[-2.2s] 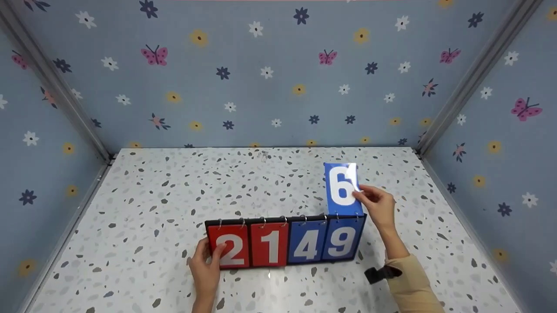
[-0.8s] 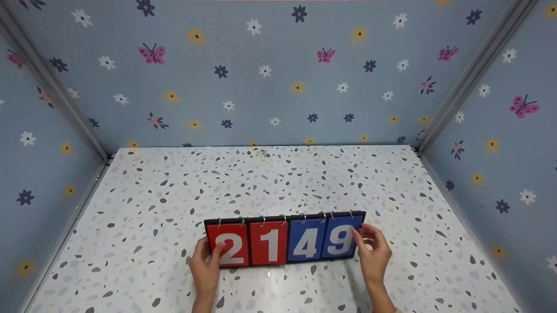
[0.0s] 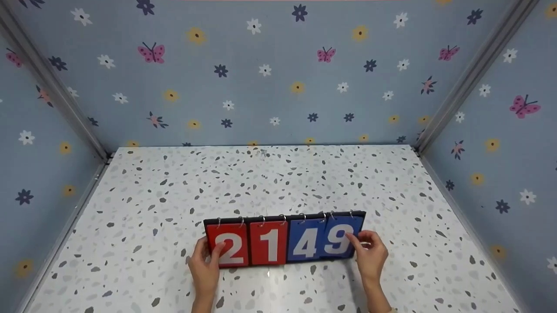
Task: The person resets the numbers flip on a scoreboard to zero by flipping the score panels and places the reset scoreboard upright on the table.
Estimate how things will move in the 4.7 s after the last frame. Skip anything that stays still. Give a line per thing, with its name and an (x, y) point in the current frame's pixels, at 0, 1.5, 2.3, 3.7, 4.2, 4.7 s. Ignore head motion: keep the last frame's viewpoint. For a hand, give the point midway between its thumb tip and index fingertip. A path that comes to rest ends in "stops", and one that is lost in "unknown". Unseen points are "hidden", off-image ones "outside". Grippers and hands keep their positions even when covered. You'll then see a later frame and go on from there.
blue number card (9/0): (340, 237) (363, 243) (356, 191) hidden hidden hidden
right hand: (347, 230) (366, 224) (360, 194) (356, 190) (365, 205) (343, 228)

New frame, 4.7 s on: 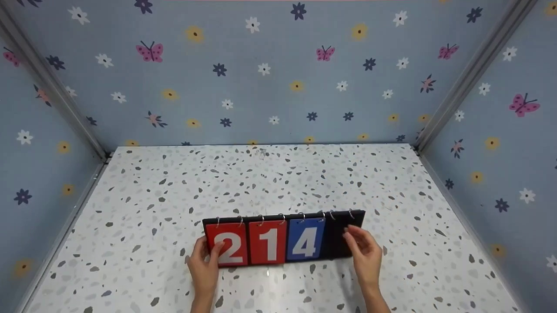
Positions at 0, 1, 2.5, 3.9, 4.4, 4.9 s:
blue number card (4/5): (305, 239) (305, 242) (317, 253) (309, 187) stops
right hand: (342, 228) (314, 237) (325, 238) (317, 187) (315, 184) (317, 183)

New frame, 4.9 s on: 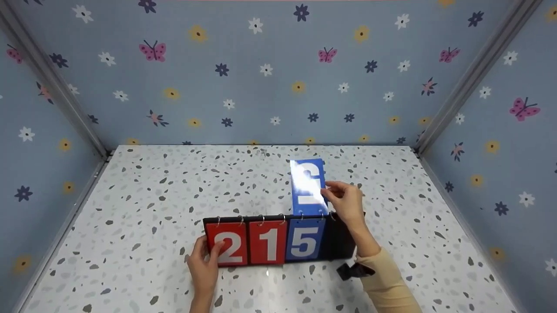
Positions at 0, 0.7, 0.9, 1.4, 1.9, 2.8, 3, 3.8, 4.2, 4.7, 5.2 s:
blue number card (5/6): (305, 239) (305, 239) (305, 239) (305, 239) (304, 239) (306, 244) (308, 246) (308, 252) (317, 247) (319, 210) (309, 185)
right hand: (317, 183) (331, 205) (326, 218) (315, 233) (310, 237) (315, 239) (317, 239) (320, 246) (325, 239) (326, 208) (316, 182)

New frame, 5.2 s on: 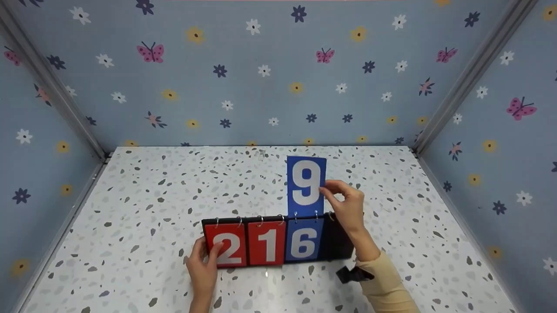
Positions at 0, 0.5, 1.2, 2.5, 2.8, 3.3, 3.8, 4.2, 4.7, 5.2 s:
blue number card (6/7): (304, 240) (304, 240) (304, 240) (304, 240) (303, 241) (303, 244) (304, 246) (309, 252) (314, 256) (318, 244)
right hand: (315, 182) (312, 177) (323, 186) (314, 232) (312, 234) (311, 239) (312, 238) (319, 234) (322, 235) (324, 225)

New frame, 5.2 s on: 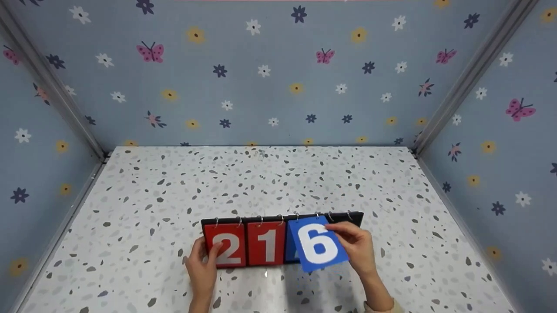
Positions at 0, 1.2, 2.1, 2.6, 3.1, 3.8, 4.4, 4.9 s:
blue number card (6/7): (319, 243) (306, 187) hidden hidden hidden hidden hidden hidden
blue number card (7/8): (292, 249) (292, 249) (292, 249) (292, 249) (292, 249) (303, 242) (307, 247) (315, 254)
right hand: (323, 225) (314, 183) (324, 204) (316, 226) (311, 237) (310, 241) (317, 238) (323, 239)

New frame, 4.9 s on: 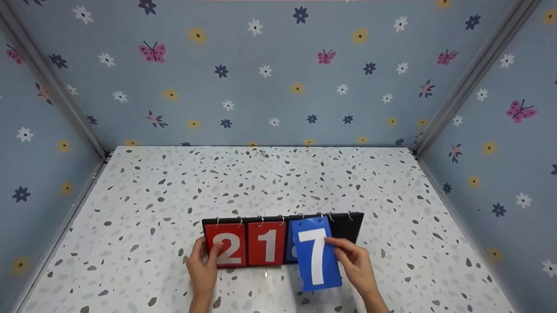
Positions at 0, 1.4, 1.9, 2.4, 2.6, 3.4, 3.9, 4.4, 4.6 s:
blue number card (7/8): (316, 253) (313, 192) (308, 186) (307, 186) (306, 186) hidden hidden hidden hidden
right hand: (324, 239) (321, 194) (316, 185) (315, 184) (314, 184) (318, 189) (322, 217) (314, 233) (312, 235)

